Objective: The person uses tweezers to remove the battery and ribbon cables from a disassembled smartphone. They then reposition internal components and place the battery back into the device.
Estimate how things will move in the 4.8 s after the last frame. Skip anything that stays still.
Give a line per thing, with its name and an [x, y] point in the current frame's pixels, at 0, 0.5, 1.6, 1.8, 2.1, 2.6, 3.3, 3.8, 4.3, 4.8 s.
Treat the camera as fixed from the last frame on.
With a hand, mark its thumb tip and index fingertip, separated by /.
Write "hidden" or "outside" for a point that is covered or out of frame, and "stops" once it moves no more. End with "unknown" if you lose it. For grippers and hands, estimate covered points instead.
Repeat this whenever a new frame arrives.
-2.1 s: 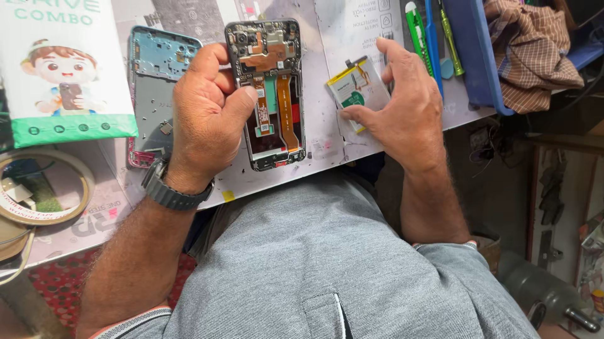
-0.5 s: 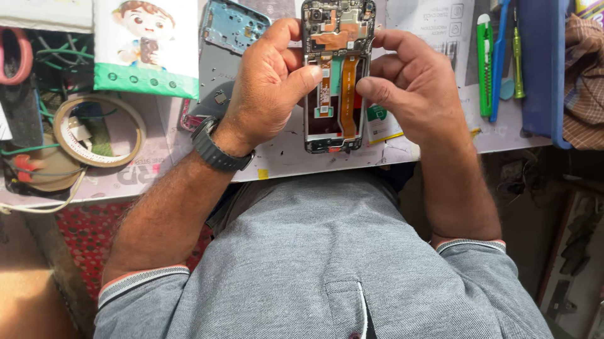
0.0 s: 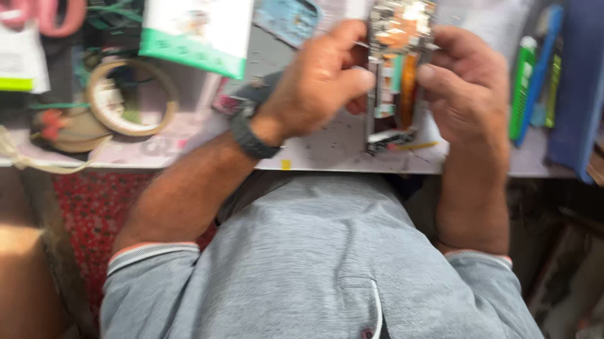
opened smartphone body with black screen: [397, 73] [443, 54] [401, 72] [389, 82] [381, 89] [372, 99] [373, 102] [373, 102] [373, 103] [379, 106]
left hand: [368, 76]/[386, 46] [392, 129]/[390, 123] [363, 88]/[373, 60] [361, 88]/[372, 59] [359, 90]/[368, 61] [360, 89]/[371, 55] [364, 97]/[372, 63] [361, 96]/[372, 58] [362, 96]/[372, 60] [364, 103]/[378, 67]
right hand: [428, 71]/[421, 37] [473, 54]/[478, 19] [425, 88]/[431, 52] [415, 95]/[419, 61] [407, 105]/[409, 63] [404, 100]/[400, 75] [400, 92]/[400, 73] [409, 95]/[400, 70] [412, 102]/[401, 70] [414, 118]/[417, 84]

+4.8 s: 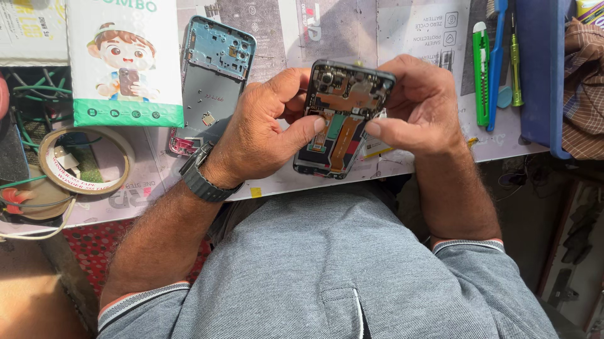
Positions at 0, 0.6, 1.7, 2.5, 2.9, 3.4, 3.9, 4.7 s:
left hand: [323, 120]/[329, 82] [325, 130]/[332, 95] [318, 118]/[325, 78] stops
right hand: [377, 126]/[373, 91] [377, 141]/[370, 105] [380, 100]/[370, 63] [400, 84]/[369, 65] [397, 71]/[375, 79] [396, 72]/[376, 75] [399, 72]/[377, 84] [375, 100]/[371, 65]

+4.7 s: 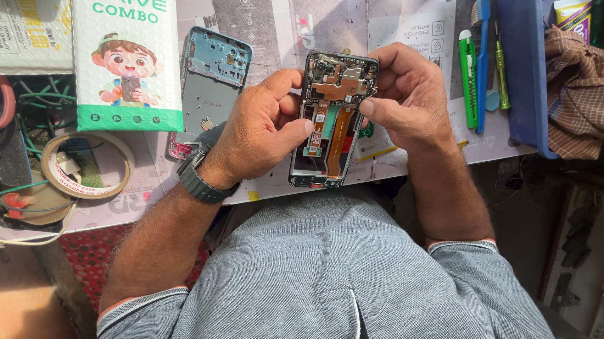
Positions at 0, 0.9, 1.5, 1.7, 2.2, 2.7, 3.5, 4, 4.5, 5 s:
opened smartphone body with black screen: [330, 120] [332, 119] [324, 90] [315, 76] [334, 94] [328, 93] [320, 104] [314, 103] [313, 99] [302, 96]
left hand: [309, 123]/[318, 87] [310, 123]/[319, 85] [308, 101]/[304, 65] [302, 87]/[292, 49] [302, 87]/[283, 67] [291, 89]/[265, 72] [292, 87]/[270, 71] [303, 101]/[280, 76] [300, 97]/[283, 71] [281, 87]/[276, 75]
right hand: [368, 103]/[363, 70] [370, 105]/[364, 69] [351, 112]/[401, 32] [303, 159]/[342, 81] [389, 155]/[321, 110] [396, 120]/[311, 105] [362, 163]/[314, 109] [359, 157]/[311, 105] [324, 146]/[336, 113] [324, 135]/[330, 113]

